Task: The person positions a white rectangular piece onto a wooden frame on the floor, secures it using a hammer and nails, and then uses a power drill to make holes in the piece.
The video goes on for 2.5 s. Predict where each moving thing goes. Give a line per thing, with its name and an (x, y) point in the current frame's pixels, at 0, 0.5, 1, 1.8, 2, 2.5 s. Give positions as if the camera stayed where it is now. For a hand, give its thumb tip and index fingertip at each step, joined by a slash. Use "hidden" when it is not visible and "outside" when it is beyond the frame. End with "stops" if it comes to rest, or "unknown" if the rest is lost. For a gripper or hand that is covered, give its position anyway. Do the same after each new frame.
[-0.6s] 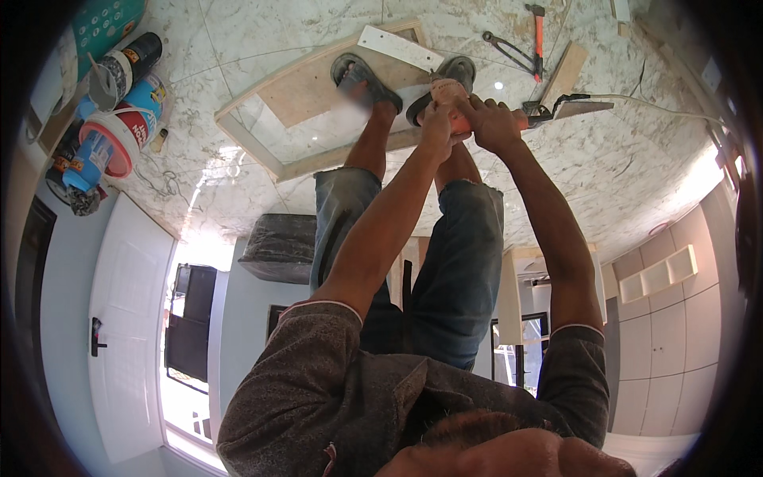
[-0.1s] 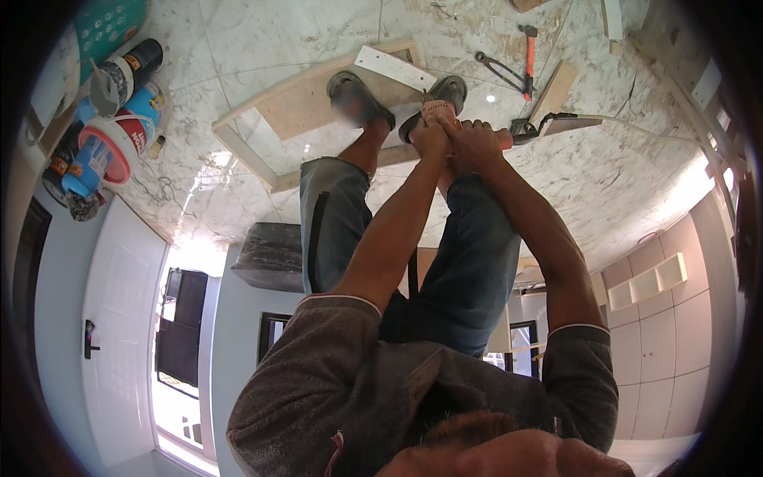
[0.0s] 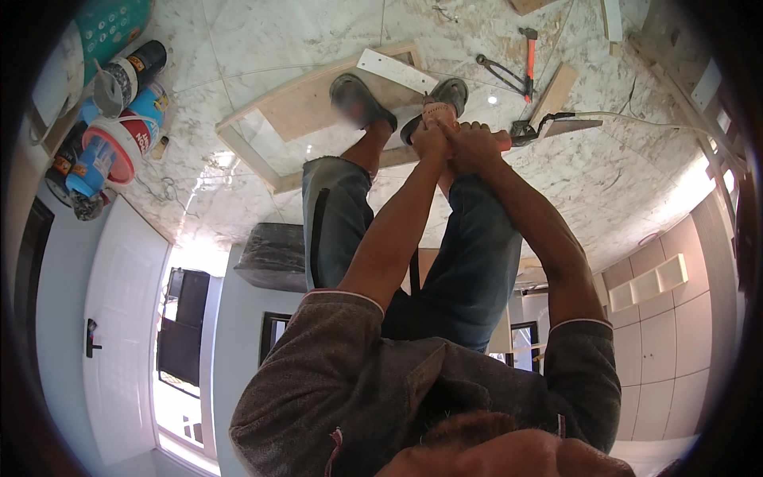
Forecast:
left hand: (430, 117)/(431, 120) (432, 116)/(434, 118) (446, 127)/(448, 126) (435, 110)/(430, 109) stops
right hand: (452, 152)/(441, 119) (454, 141)/(438, 116) (475, 158)/(453, 130) (464, 138)/(444, 112) (461, 141)/(443, 113) (460, 144)/(447, 114)

